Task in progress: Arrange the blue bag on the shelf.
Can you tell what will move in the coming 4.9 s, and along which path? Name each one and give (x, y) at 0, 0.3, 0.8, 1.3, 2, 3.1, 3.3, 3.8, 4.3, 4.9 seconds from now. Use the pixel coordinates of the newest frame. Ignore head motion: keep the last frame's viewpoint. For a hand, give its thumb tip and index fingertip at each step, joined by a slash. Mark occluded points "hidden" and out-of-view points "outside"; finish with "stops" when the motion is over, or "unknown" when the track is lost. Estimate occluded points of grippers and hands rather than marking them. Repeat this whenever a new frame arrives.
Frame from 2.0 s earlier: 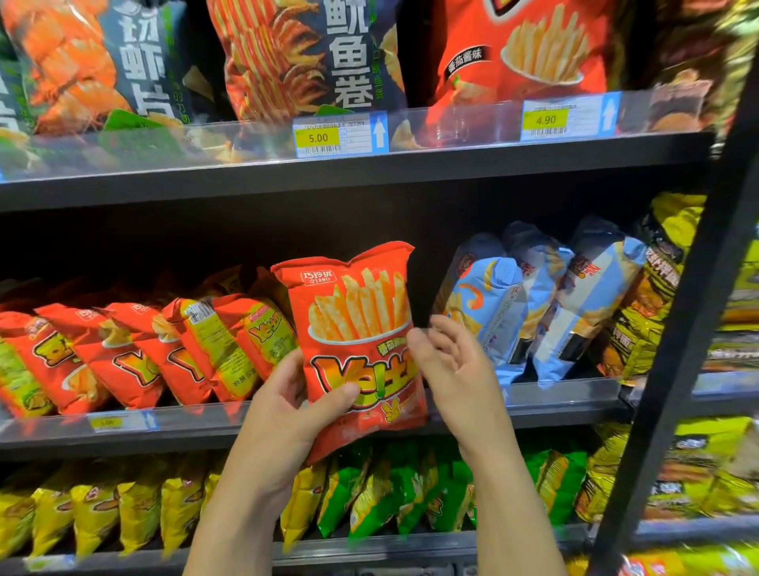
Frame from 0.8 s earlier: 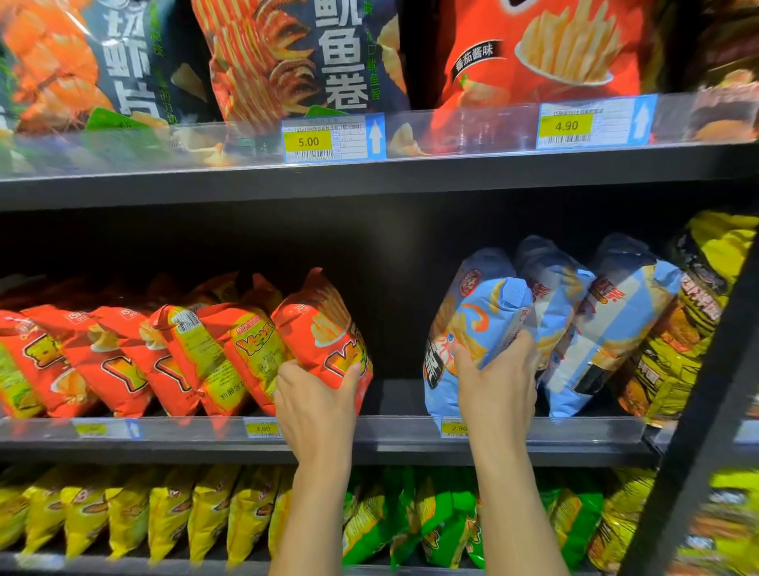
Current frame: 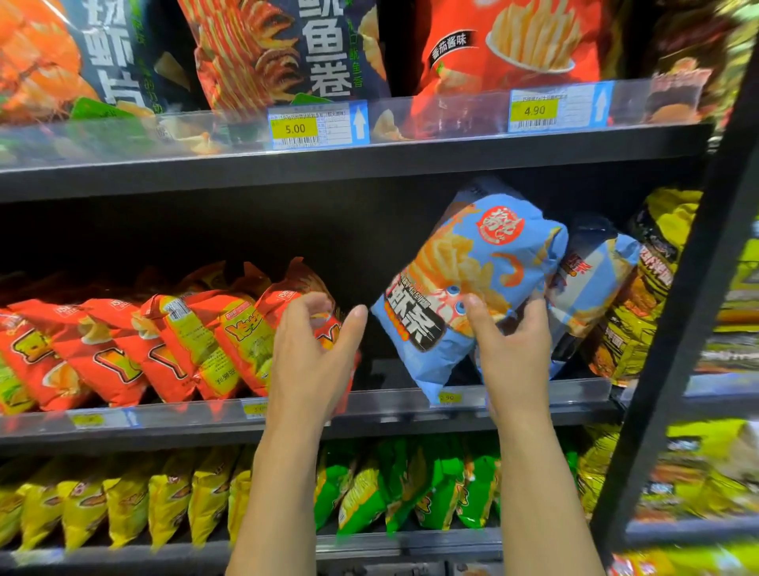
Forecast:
blue bag of shrimp sticks: (466, 285) (430, 352) (441, 384) (447, 403) (436, 377) (508, 403) (555, 389) (498, 393) (536, 419) (546, 385)
left hand: (359, 306)/(330, 295) (404, 313)/(388, 308) (439, 354)/(416, 340) (373, 314)/(382, 324) (419, 428)/(406, 354) (456, 362)/(413, 325) (505, 369)/(477, 331) (490, 378)/(426, 339) (467, 403)/(455, 366) (488, 403)/(454, 351)
right hand: (470, 296)/(492, 283) (470, 341)/(460, 315) (457, 349)/(465, 329) (475, 362)/(455, 351) (459, 436)/(461, 363) (504, 367)/(496, 349) (509, 362)/(523, 340) (505, 386)/(508, 356) (548, 397)/(498, 374) (517, 389)/(512, 352)

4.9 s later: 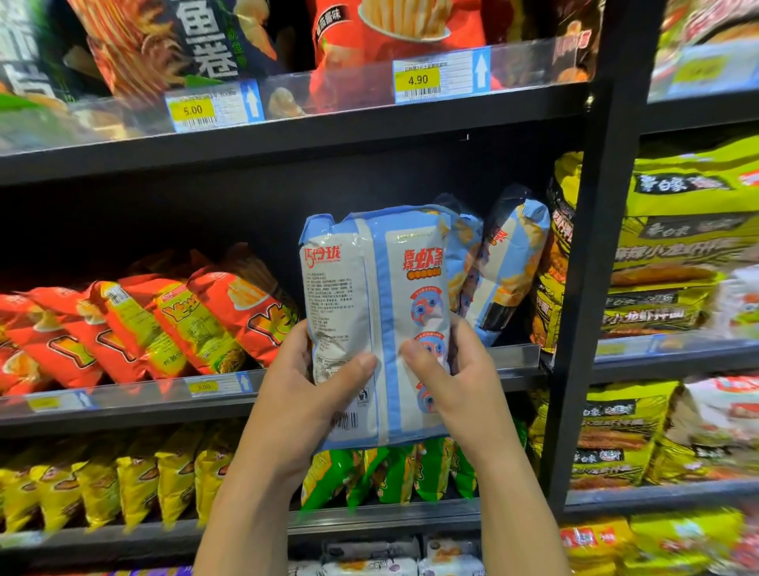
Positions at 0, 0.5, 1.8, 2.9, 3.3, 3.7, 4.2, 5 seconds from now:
blue bag of shrimp sticks: (377, 327) (341, 285) (301, 285) (308, 298) stops
blue bag of shrimp sticks: (460, 247) (460, 247) (430, 268) (403, 346) (424, 378) (464, 377) (411, 386) (445, 384)
left hand: (374, 360)/(353, 316) (333, 317)/(321, 288) (335, 298)/(281, 302) (386, 325)/(380, 307) (423, 353)/(407, 329) (296, 308)/(352, 312) (379, 346)/(401, 353) (410, 444)/(403, 383)
right hand: (404, 346)/(413, 315) (408, 283)/(436, 263) (423, 278)/(457, 267) (446, 345)/(431, 325) (449, 351)/(437, 335) (504, 350)/(449, 350) (513, 335)/(446, 349) (458, 445)/(463, 388)

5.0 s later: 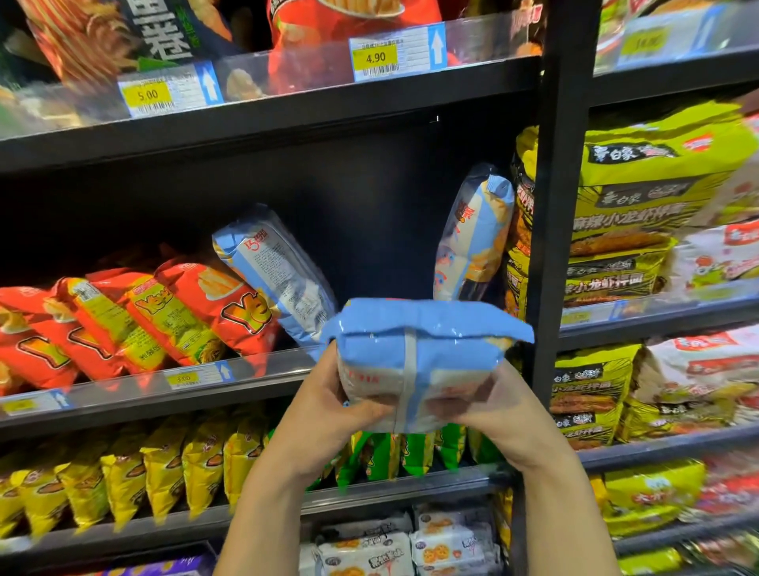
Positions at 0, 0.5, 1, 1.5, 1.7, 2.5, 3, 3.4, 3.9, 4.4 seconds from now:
blue bag of shrimp sticks: (417, 356) (419, 358) (409, 399) (412, 365) (411, 361) (375, 373) (380, 345) (328, 266) (335, 238) (327, 240)
blue bag of shrimp sticks: (474, 238) (474, 238) (474, 238) (474, 238) (474, 238) (474, 238) (474, 238) (474, 238) (469, 223) (455, 239)
left hand: (387, 415)/(379, 359) (392, 395)/(387, 342) (384, 353)/(411, 381) (349, 352)/(348, 329) (395, 351)/(368, 316) (376, 371)/(375, 336) (375, 362)/(362, 325) (336, 274)/(309, 260) (354, 233)/(312, 234) (344, 235)/(288, 250)
right hand: (433, 414)/(436, 360) (429, 382)/(439, 349) (430, 343)/(410, 365) (412, 351)/(426, 333) (399, 352)/(413, 327) (428, 363)/(406, 340) (411, 348)/(405, 330) (431, 283)/(472, 267) (425, 253)/(511, 233) (438, 263)/(493, 241)

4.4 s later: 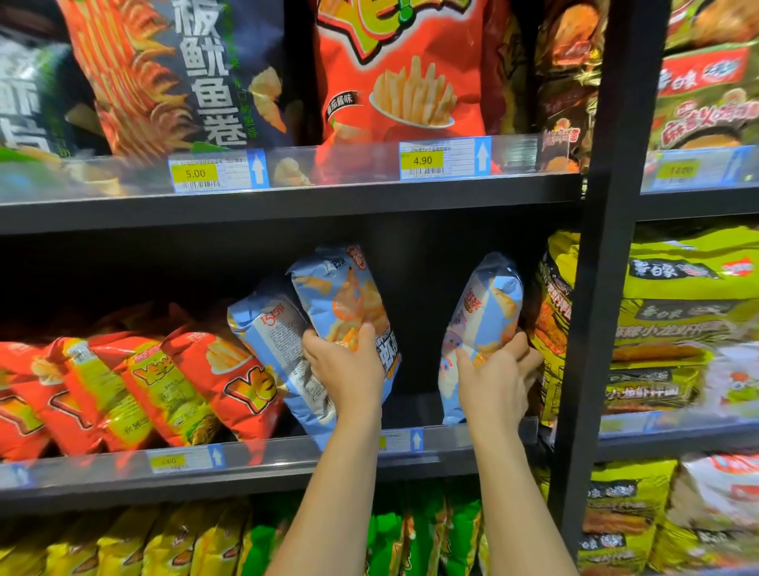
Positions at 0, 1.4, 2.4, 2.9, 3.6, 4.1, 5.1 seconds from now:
blue bag of shrimp sticks: (347, 318) (367, 358) stops
blue bag of shrimp sticks: (482, 330) (475, 358) (516, 490) (499, 508) (475, 509) (512, 496) outside
left hand: (366, 316)/(305, 325) (363, 341)/(320, 324) (485, 483)/(444, 433) (416, 419)/(421, 409) (403, 427)/(429, 430) (468, 524)/(435, 429) (431, 469)/(451, 503)
right hand: (460, 351)/(518, 334) (456, 367)/(492, 335) (507, 445)/(497, 427) (521, 464)/(489, 437) (577, 459)/(492, 451) (500, 532)/(499, 481) (506, 481)/(501, 546)

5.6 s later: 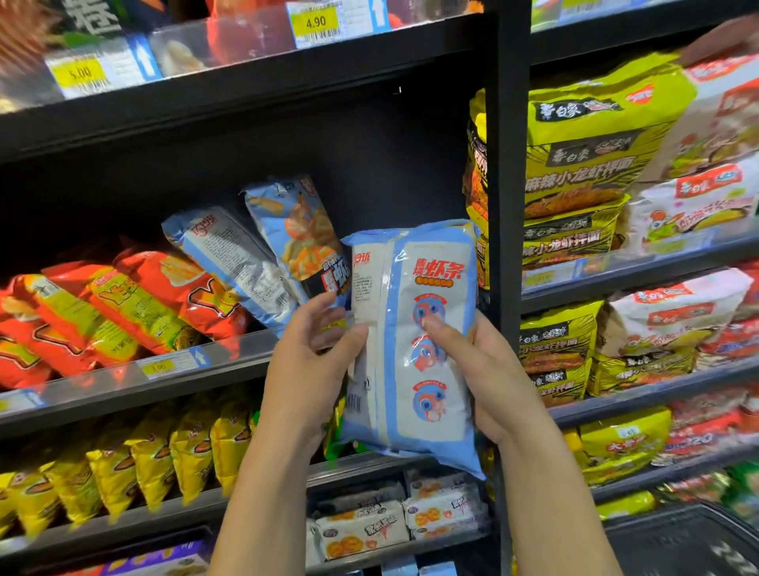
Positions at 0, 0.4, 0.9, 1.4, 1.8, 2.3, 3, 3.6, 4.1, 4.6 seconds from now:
blue bag of shrimp sticks: (412, 338) (380, 302) (364, 309) (369, 301) (323, 268) (390, 230) (355, 150) (349, 191) (336, 221) (333, 223)
left hand: (363, 322)/(342, 292) (425, 324)/(376, 260) (368, 323)/(359, 291) (375, 326)/(366, 290) (362, 299)/(332, 278) (358, 273)/(370, 248) (315, 249)/(254, 231) (306, 254)/(250, 239) (304, 256)/(247, 244) (292, 271)/(245, 254)
right hand: (426, 320)/(424, 308) (433, 286)/(417, 273) (414, 314)/(409, 294) (402, 316)/(406, 289) (394, 312)/(411, 281) (363, 301)/(424, 238) (347, 220)/(387, 175) (350, 254)/(386, 202) (338, 264)/(373, 237) (346, 264)/(391, 216)

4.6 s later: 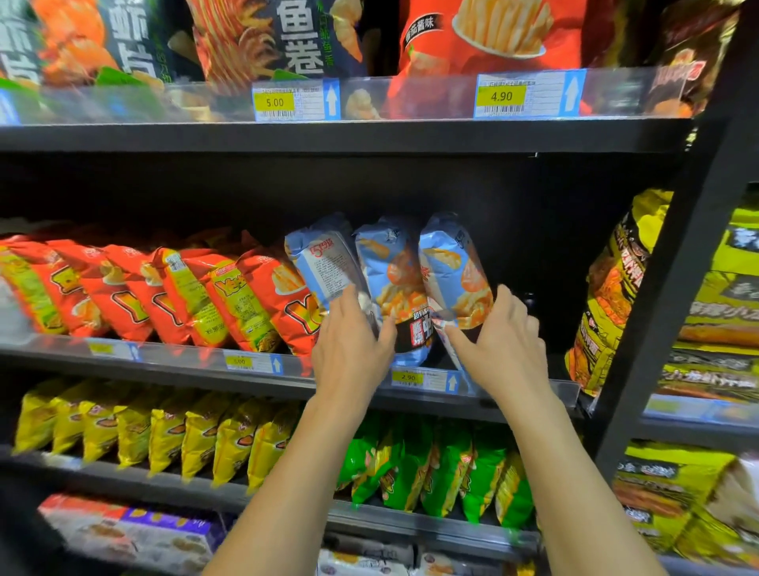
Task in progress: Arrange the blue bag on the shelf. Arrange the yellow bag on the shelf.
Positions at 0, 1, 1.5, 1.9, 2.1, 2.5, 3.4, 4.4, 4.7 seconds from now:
blue bag of shrimp sticks: (457, 289) (281, 387) hidden hidden hidden hidden hidden hidden hidden
yellow snack bag: (37, 416) (37, 416) (37, 416) (37, 416) (37, 416) (37, 416) (44, 401) outside outside
left hand: (391, 314)/(351, 283) outside outside outside outside outside (33, 428)/(17, 401) outside outside
right hand: (445, 322)/(504, 285) outside/(5, 501) outside outside outside outside/(5, 395) (30, 431)/(51, 397) outside/(4, 415) outside

